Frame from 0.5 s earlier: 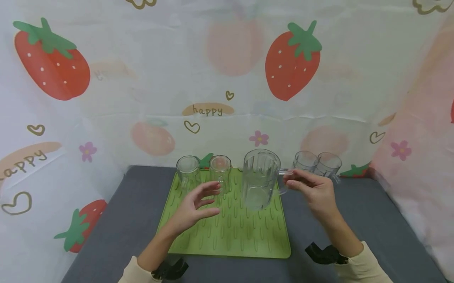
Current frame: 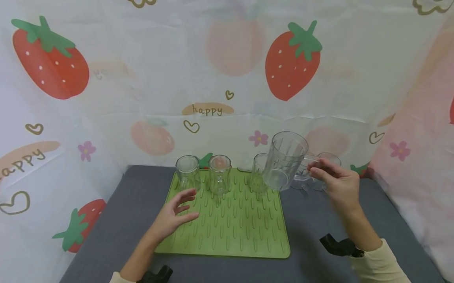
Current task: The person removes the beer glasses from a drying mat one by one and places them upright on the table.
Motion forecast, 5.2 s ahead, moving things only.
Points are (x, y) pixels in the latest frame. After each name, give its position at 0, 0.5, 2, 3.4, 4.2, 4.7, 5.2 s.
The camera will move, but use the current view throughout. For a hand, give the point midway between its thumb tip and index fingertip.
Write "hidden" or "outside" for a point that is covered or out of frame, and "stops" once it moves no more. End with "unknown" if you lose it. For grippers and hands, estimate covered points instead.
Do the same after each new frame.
clear beer glass with handle: (285, 161) (307, 146) (362, 145) (348, 175) stops
left hand: (197, 196) (184, 203) (168, 226) stops
right hand: (305, 161) (324, 151) (365, 156) (349, 182) (345, 186) (339, 184) (306, 181)

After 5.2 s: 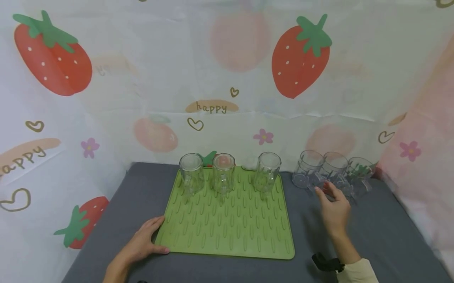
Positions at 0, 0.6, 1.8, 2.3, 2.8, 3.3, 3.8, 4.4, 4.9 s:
right hand: (311, 181) (278, 180) (260, 181) (265, 181) (270, 180) (274, 181) (273, 183) stops

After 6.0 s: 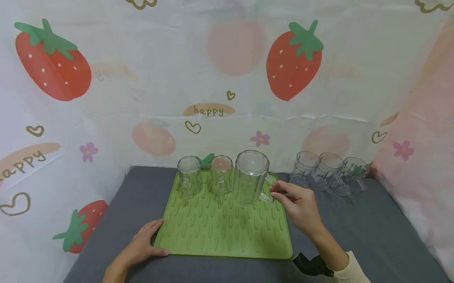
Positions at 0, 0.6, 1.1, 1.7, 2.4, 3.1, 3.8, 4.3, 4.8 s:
clear beer glass with handle: (250, 177) (251, 172) (251, 170) (249, 170) (242, 176) (238, 181) (234, 185) (232, 189) (230, 190)
right hand: (266, 187) (267, 183) (269, 184) (269, 184) (265, 185) (259, 190) (255, 194) (253, 198) (252, 198)

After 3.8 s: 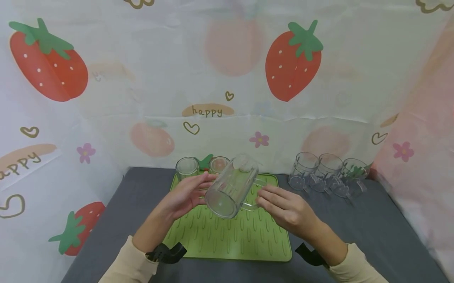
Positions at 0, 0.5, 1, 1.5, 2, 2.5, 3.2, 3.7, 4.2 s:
clear beer glass with handle: (233, 186) (230, 191) (229, 191) (228, 191) (226, 189) (227, 188) (229, 195) (233, 201) (235, 201)
left hand: (213, 172) (223, 175) (224, 179) (223, 178) (219, 181) (220, 178) (221, 182) (224, 188) (226, 191)
right hand: (254, 196) (252, 200) (251, 200) (249, 203) (251, 201) (256, 192) (260, 181) (257, 184) (258, 188)

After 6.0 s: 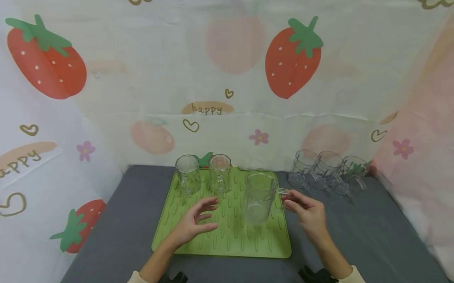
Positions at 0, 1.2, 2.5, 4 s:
clear beer glass with handle: (260, 197) (304, 192) (313, 196) (313, 196)
left hand: (216, 204) (173, 212) (164, 230) (166, 230)
right hand: (279, 192) (316, 197) (320, 206) (318, 194)

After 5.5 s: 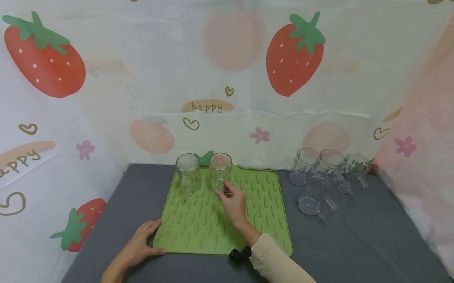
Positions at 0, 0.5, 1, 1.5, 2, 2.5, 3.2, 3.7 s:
clear beer glass with handle: (221, 172) (221, 173) (221, 174) (227, 176) (235, 174) (242, 170) (244, 175) (241, 172)
right hand: (217, 183) (214, 183) (220, 183) (232, 182) (242, 181) (253, 179) (258, 184) (256, 182)

